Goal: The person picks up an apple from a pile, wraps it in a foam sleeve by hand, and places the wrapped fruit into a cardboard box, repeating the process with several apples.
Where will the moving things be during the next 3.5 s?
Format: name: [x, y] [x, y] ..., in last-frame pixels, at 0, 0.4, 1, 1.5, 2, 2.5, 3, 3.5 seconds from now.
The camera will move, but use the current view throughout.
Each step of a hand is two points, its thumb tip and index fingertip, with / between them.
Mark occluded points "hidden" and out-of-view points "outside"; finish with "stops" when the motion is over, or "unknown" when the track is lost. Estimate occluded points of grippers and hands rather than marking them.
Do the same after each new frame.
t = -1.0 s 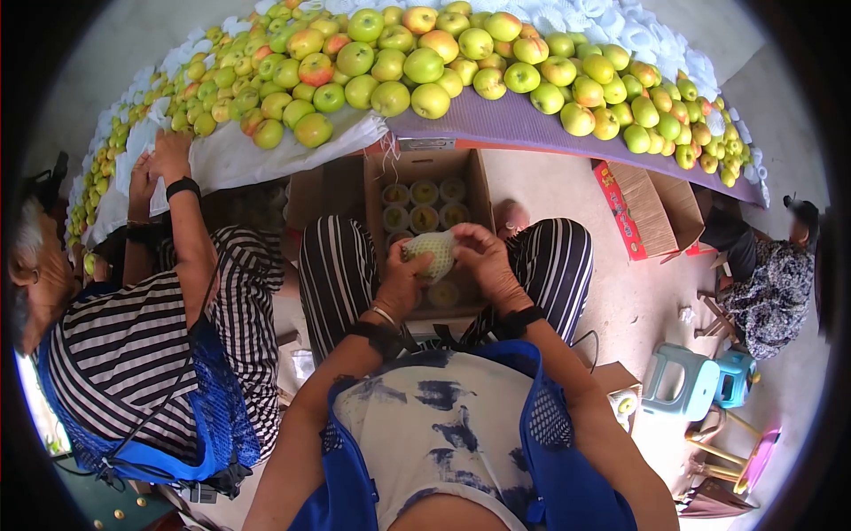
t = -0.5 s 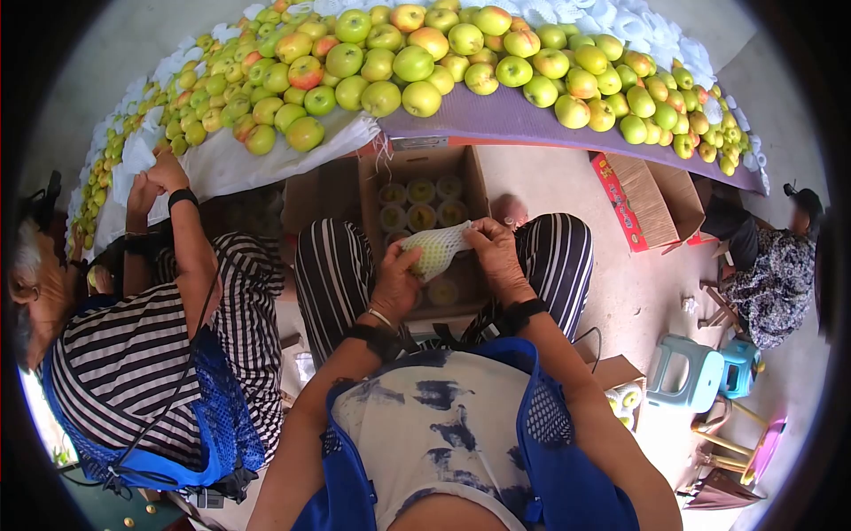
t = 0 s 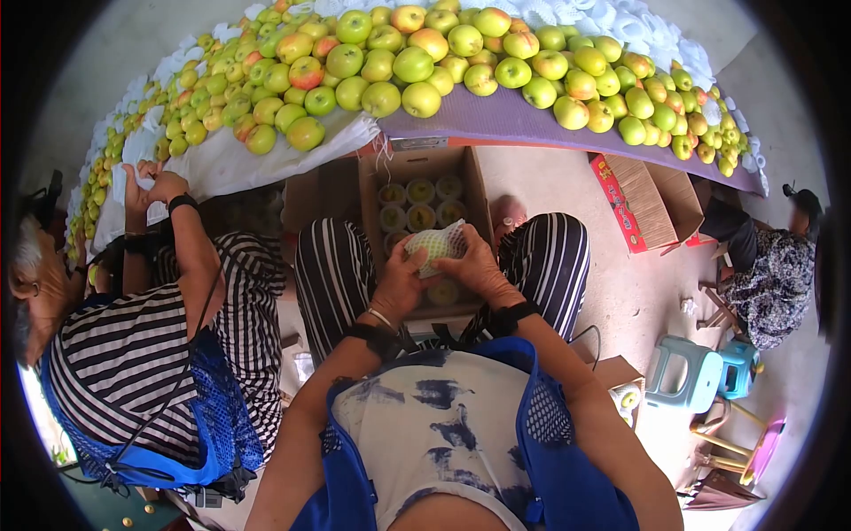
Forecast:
green apple: [428, 252] [435, 258] [421, 256] [417, 242] [418, 234] [421, 237] [442, 270] [435, 255]
white foam net sleeve: [436, 247] [440, 254] [419, 246] [419, 235] [415, 234] [422, 241] [438, 268] [431, 257]
left hand: [421, 249]/[421, 235] [429, 254]/[426, 240] [421, 250]/[416, 237] [403, 245]/[402, 230] [391, 244]/[411, 227] [395, 243]/[410, 223] [425, 264]/[441, 246] [412, 257]/[424, 231]
right hand: [436, 263]/[453, 233] [451, 239]/[451, 235] [436, 253]/[430, 239] [413, 270]/[407, 255] [419, 270]/[419, 264] [448, 251]/[452, 245] [456, 247]/[453, 244] [461, 240]/[452, 240]

